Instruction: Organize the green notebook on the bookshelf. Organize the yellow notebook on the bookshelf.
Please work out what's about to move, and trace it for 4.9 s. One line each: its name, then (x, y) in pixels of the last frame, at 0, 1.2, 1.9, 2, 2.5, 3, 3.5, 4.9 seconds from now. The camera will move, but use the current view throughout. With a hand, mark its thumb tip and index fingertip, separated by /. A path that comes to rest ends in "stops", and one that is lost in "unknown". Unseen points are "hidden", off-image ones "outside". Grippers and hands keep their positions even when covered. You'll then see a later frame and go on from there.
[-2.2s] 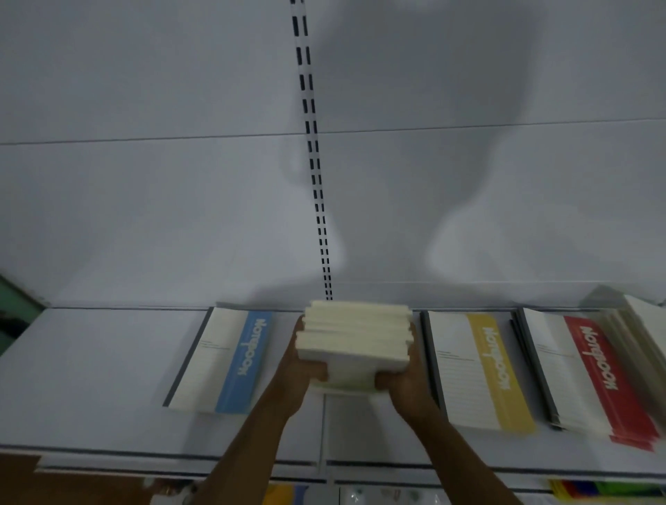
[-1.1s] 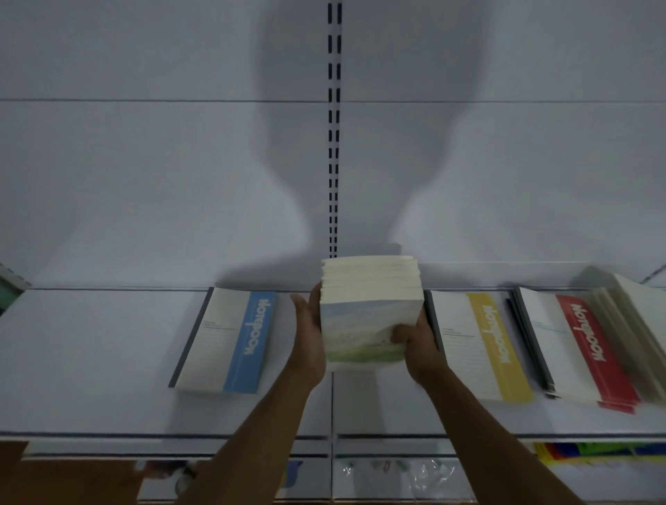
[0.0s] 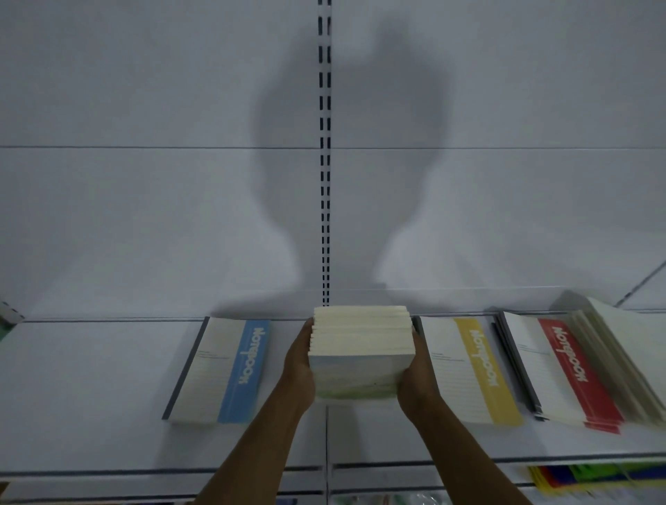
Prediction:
stack of green landscape-cover notebooks: (361, 352) (348, 361) (353, 359) (354, 359) (358, 357) (352, 353) (354, 350) (349, 369)
left hand: (319, 326)/(334, 334) (304, 343)/(322, 353) (309, 347)/(323, 360) (308, 347)/(323, 361) (308, 339)/(322, 352) (297, 344)/(310, 330) (324, 383)/(313, 327) (348, 317)/(333, 305)
right hand: (401, 328)/(381, 330) (377, 357)/(362, 354) (381, 358)/(368, 358) (388, 346)/(370, 348) (404, 352)/(378, 353) (389, 345)/(380, 334) (373, 364)/(374, 338) (445, 338)/(444, 332)

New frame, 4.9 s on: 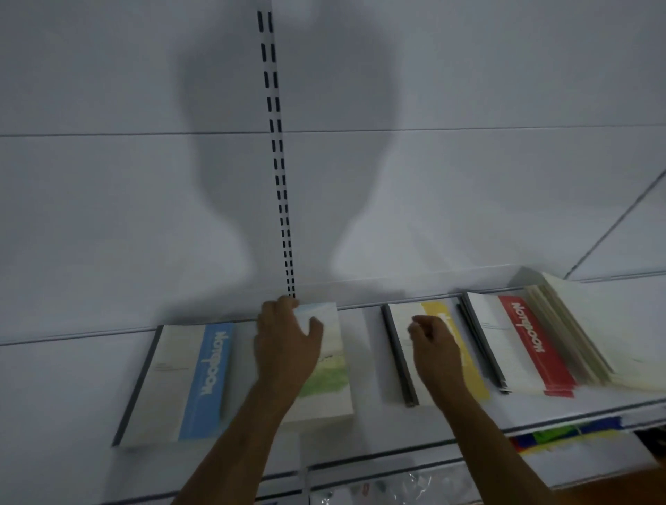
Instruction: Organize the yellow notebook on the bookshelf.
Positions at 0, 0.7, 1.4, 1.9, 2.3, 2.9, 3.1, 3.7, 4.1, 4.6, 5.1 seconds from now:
stack of green landscape-cover notebooks: (319, 367) (299, 365) stops
stack of yellow-striped notebooks: (432, 352) (445, 360) (451, 340) (450, 334) (447, 334) (443, 332) (443, 334) (441, 335) (436, 335) (427, 332) (411, 350)
left hand: (314, 314)/(298, 302) (430, 345)/(423, 351) (427, 350)/(421, 313) (434, 351)/(421, 310) (429, 352)/(421, 314) (424, 348)/(413, 310) (426, 353)/(414, 314) (424, 355)/(413, 319) (422, 356)/(409, 323) (406, 340)/(399, 334) (383, 344)/(368, 348)
right hand: (414, 326)/(413, 319) (451, 333)/(459, 317) (463, 354)/(458, 330) (463, 357)/(455, 331) (459, 352)/(451, 339) (454, 351)/(446, 338) (458, 352)/(448, 337) (451, 352)/(449, 340) (451, 352)/(444, 341) (453, 341)/(446, 334) (435, 347)/(435, 346)

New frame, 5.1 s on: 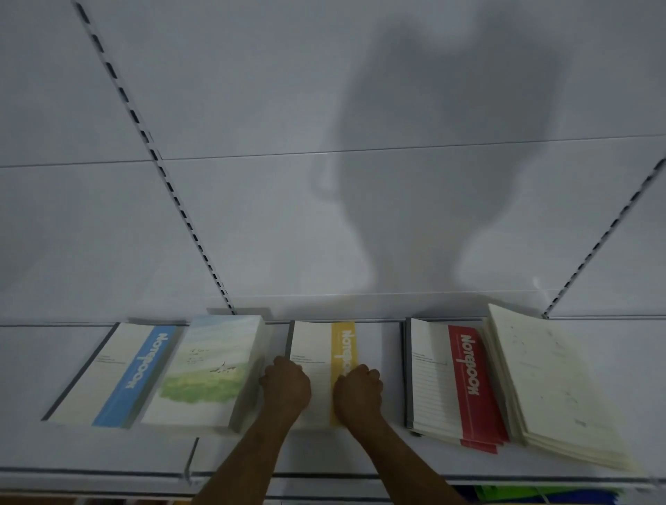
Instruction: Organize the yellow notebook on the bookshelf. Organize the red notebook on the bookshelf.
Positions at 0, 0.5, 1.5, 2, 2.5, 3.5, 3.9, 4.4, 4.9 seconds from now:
stack of red-striped notebooks: (453, 382) (453, 382) (424, 366) (433, 354) stops
left hand: (294, 363)/(283, 365) (392, 347)/(373, 336) (401, 377)/(402, 335) (407, 367)/(402, 322) (417, 364)/(410, 327) (412, 368)/(403, 330) (412, 362)/(405, 330) (414, 377)/(404, 339) (360, 314)/(395, 321)
right hand: (349, 373)/(356, 371) (414, 354)/(433, 339) (453, 356)/(453, 340) (455, 357)/(447, 342) (456, 348)/(447, 329) (445, 354)/(440, 338) (448, 351)/(442, 337) (443, 366)/(436, 346) (474, 330)/(442, 329)

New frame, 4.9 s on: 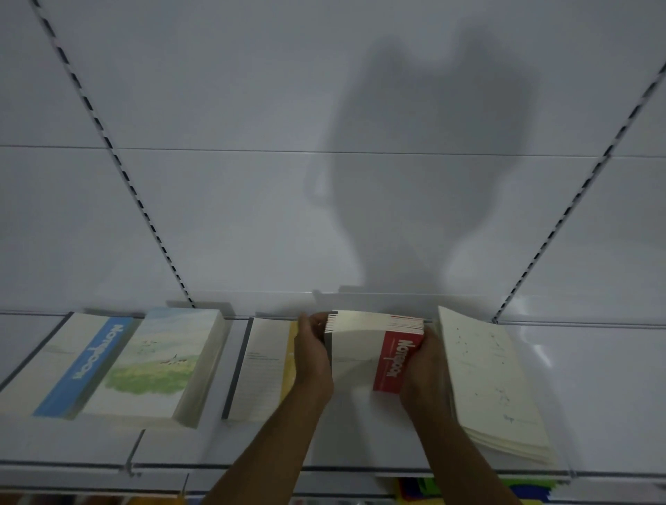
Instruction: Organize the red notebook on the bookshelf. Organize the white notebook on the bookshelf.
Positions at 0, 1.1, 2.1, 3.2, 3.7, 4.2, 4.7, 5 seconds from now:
stack of red-striped notebooks: (373, 352) (371, 348) (370, 380) stops
stack of cream-white notebooks: (492, 382) (492, 382) (492, 382) (521, 391) (566, 356) (522, 359) (538, 352) (542, 348)
left hand: (312, 310)/(343, 318) (316, 314)/(342, 321) (347, 368)/(337, 359) (513, 365)/(504, 373) (540, 381)/(511, 321) (491, 389)/(472, 333) (521, 388)/(477, 315) (531, 369)/(482, 307)
right hand: (418, 330)/(390, 328) (434, 318)/(399, 337) (383, 365)/(409, 349) (515, 353)/(519, 369) (590, 350)/(566, 328) (542, 376)/(531, 334) (552, 375)/(539, 332) (546, 359)/(539, 327)

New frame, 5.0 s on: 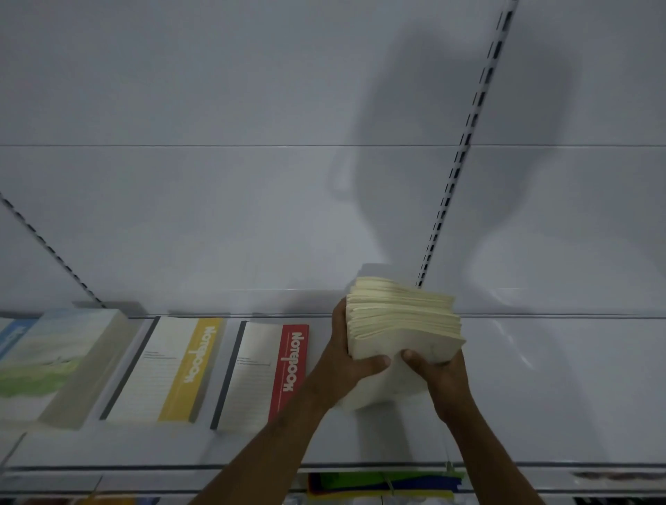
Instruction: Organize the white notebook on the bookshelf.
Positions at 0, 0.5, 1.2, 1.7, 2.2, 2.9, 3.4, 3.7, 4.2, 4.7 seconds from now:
stack of cream-white notebooks: (401, 342) (395, 345) (392, 346) (398, 345) (396, 345) (409, 341) (401, 349) (402, 349) (400, 349) (406, 368)
left hand: (389, 363)/(358, 301) (392, 370)/(359, 308) (322, 306)/(357, 305) (346, 304)/(375, 312) (346, 310)/(364, 314) (357, 293)/(385, 310) (334, 319)/(368, 311) (367, 395)/(361, 306) (366, 378)/(365, 309) (379, 356)/(372, 362)
right hand: (402, 352)/(421, 320) (399, 356)/(417, 318) (453, 327)/(422, 326) (438, 326)/(420, 323) (444, 332)/(420, 327) (451, 335)/(436, 328) (460, 334)/(431, 333) (458, 332)/(428, 333) (421, 379)/(426, 339) (425, 352)/(429, 367)

